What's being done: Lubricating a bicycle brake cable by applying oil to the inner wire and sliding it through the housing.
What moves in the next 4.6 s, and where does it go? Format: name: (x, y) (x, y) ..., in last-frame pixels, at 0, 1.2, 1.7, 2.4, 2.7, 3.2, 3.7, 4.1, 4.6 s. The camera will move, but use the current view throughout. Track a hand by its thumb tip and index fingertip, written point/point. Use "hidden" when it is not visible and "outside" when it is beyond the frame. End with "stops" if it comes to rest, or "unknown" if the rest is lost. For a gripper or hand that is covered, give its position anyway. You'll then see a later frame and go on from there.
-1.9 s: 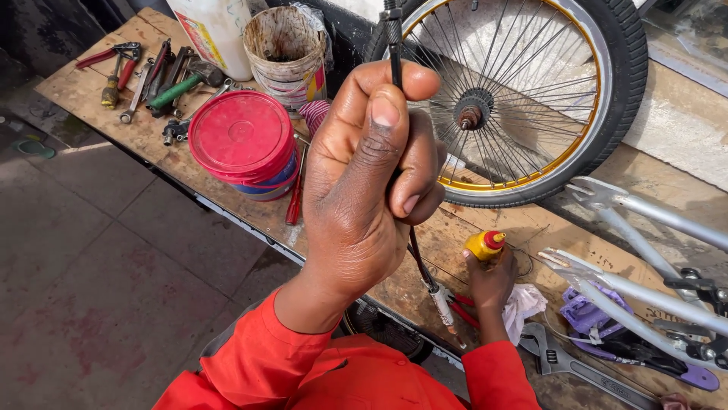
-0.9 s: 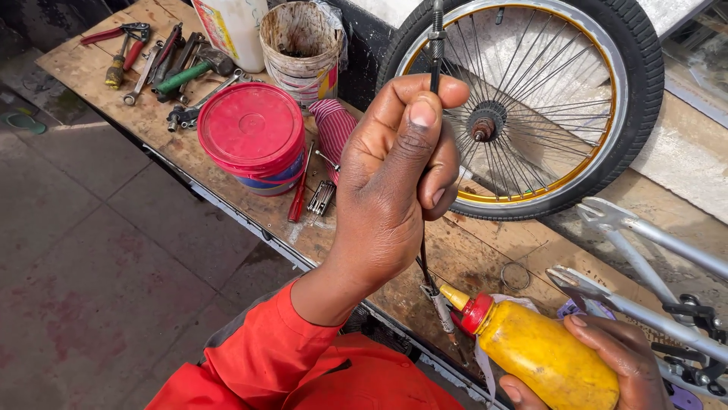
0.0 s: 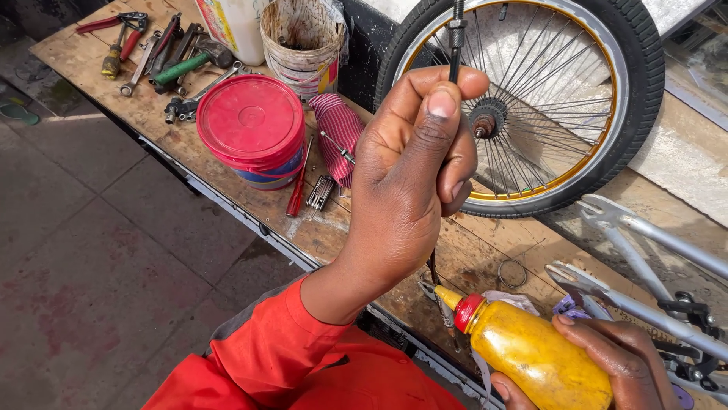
black bicycle brake cable: (435, 248) (433, 255) (440, 259) (449, 246) (460, 253) (447, 241) (439, 230) (430, 221) (431, 218)
yellow oil bottle with red cap: (532, 353) (536, 356) (547, 359) (474, 288) (470, 274) (486, 273) stops
left hand: (444, 96)/(483, 87) (447, 98)/(486, 91) (455, 101)/(493, 93) (460, 104)/(498, 98) (478, 116)/(510, 111) (492, 119)/(518, 114) (428, 106)/(459, 100) (402, 97)/(431, 103) (399, 109)/(422, 120)
right hand: (502, 364)/(559, 313) (499, 375)/(570, 315) (506, 379)/(581, 319) (474, 301)/(483, 274) (453, 281)/(485, 269) (477, 332)/(446, 311) (485, 326)/(456, 323) (481, 322)/(455, 319) (483, 317)/(459, 315)

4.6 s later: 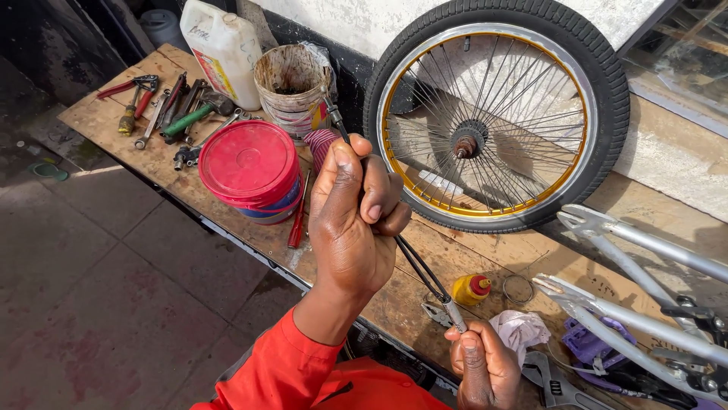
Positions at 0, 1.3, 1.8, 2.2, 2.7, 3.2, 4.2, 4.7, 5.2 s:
black bicycle brake cable: (400, 241) (425, 261) (427, 271) (422, 260) (444, 273) (446, 289) (446, 313) (433, 348) (433, 344)
left hand: (344, 149)/(365, 157) (450, 199)/(468, 221) (401, 222)/(389, 201) (422, 205)/(420, 194) (442, 214)/(422, 228) (433, 202)/(422, 230) (440, 229)/(432, 253) (467, 265)/(456, 282) (455, 254)/(447, 276)
right hand: (469, 335)/(449, 334) (417, 318)/(399, 307) (434, 280)/(423, 280) (423, 289)/(415, 291) (448, 290)/(429, 299) (451, 308)/(431, 323) (454, 350)/(438, 357) (445, 320)/(433, 336) (440, 316)/(430, 321)

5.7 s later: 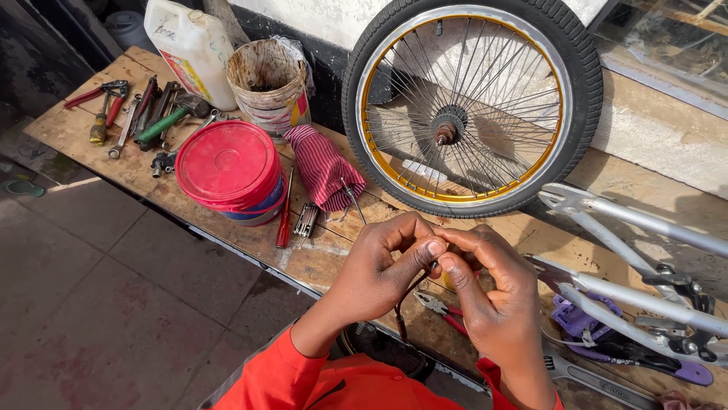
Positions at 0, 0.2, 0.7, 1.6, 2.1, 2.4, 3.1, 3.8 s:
black bicycle brake cable: (399, 310) (377, 314) (385, 306) (422, 256) (425, 265) (397, 262) (430, 251) (355, 260)
yellow oil bottle with red cap: (453, 278) (453, 278) (453, 278) (453, 278) (453, 278) (453, 278) (453, 278) (464, 289)
left hand: (443, 245)/(434, 262) (434, 245)/(427, 262) (424, 250)/(442, 264) (415, 256)/(434, 252) (418, 265)/(435, 265) (436, 260)/(435, 254) (431, 221)/(427, 219) (366, 182)/(370, 183)
right hand: (447, 257)/(440, 235) (439, 256)/(431, 239) (463, 249)/(461, 249) (465, 247)/(456, 225) (464, 256)/(462, 250) (457, 250)/(450, 243) (469, 293)/(491, 289) (452, 296)/(476, 287)

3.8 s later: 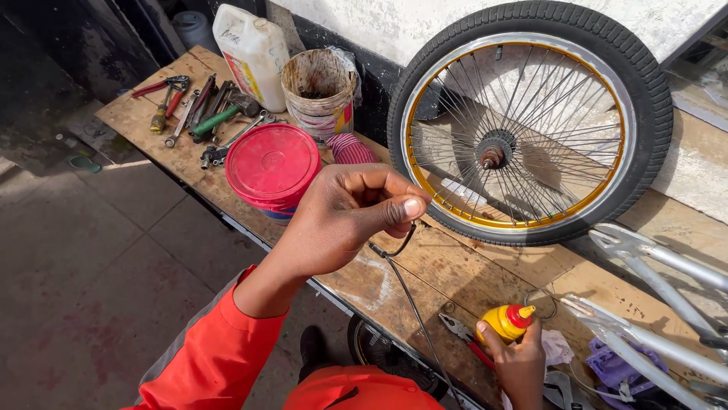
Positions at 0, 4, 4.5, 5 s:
black bicycle brake cable: (400, 282) (478, 332) (471, 333) (478, 334)
left hand: (421, 207)/(423, 207) (543, 242)/(523, 251) stops

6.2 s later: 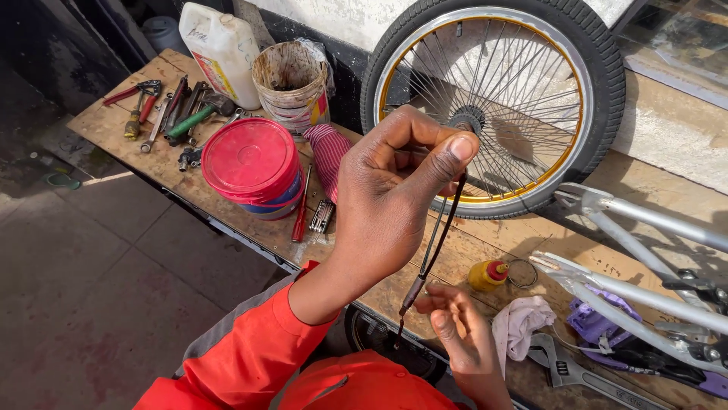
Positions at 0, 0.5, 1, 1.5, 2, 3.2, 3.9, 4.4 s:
black bicycle brake cable: (432, 253) (421, 196) (409, 234) (410, 236) (421, 226) (416, 204) (417, 214) (432, 224)
yellow oil bottle with red cap: (486, 276) (486, 276) (486, 276) (486, 276) (486, 276) (480, 276) (561, 338) (570, 340)
left hand: (468, 141)/(462, 156) (435, 161)/(463, 184) (381, 117)/(409, 166) (392, 131)/(412, 172) (365, 72)/(395, 128) (367, 41)/(396, 99) (382, 50)/(407, 109) (400, 53)/(428, 111)
right hand: (439, 313)/(429, 288) (419, 258)/(408, 261) (409, 271)/(402, 278) (418, 272)/(409, 277) (441, 313)/(419, 280) (468, 287)/(494, 277) (527, 380)/(579, 300) (512, 369)/(591, 299)

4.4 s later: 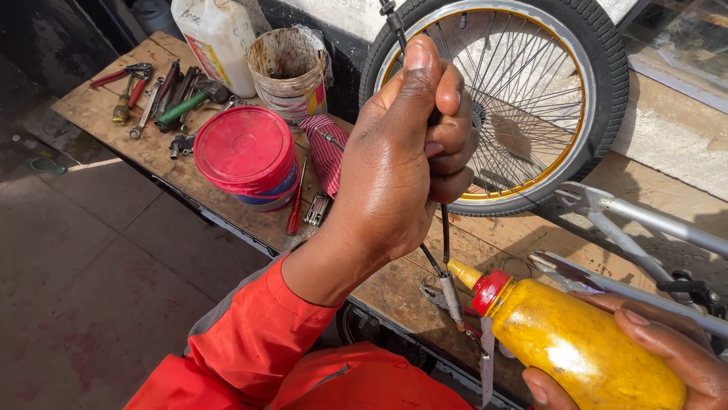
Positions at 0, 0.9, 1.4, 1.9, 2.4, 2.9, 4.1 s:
black bicycle brake cable: (445, 225) (442, 233) (444, 232) (452, 232) (458, 231) (439, 227) (391, 223)
yellow oil bottle with red cap: (574, 344) (572, 356) (584, 356) (594, 357) (590, 354) (526, 305) (461, 266)
left hand: (419, 45)/(444, 107) (422, 46)/(446, 109) (424, 44)/(452, 108) (432, 45)/(459, 108) (443, 44)/(468, 108) (418, 49)/(444, 109) (430, 144)/(432, 194)
right hand: (515, 372)/(599, 304) (523, 380)/(611, 314) (530, 376)/(620, 312) (530, 374)/(620, 312) (538, 371)/(631, 311) (516, 340)/(539, 284) (498, 279)/(479, 282)

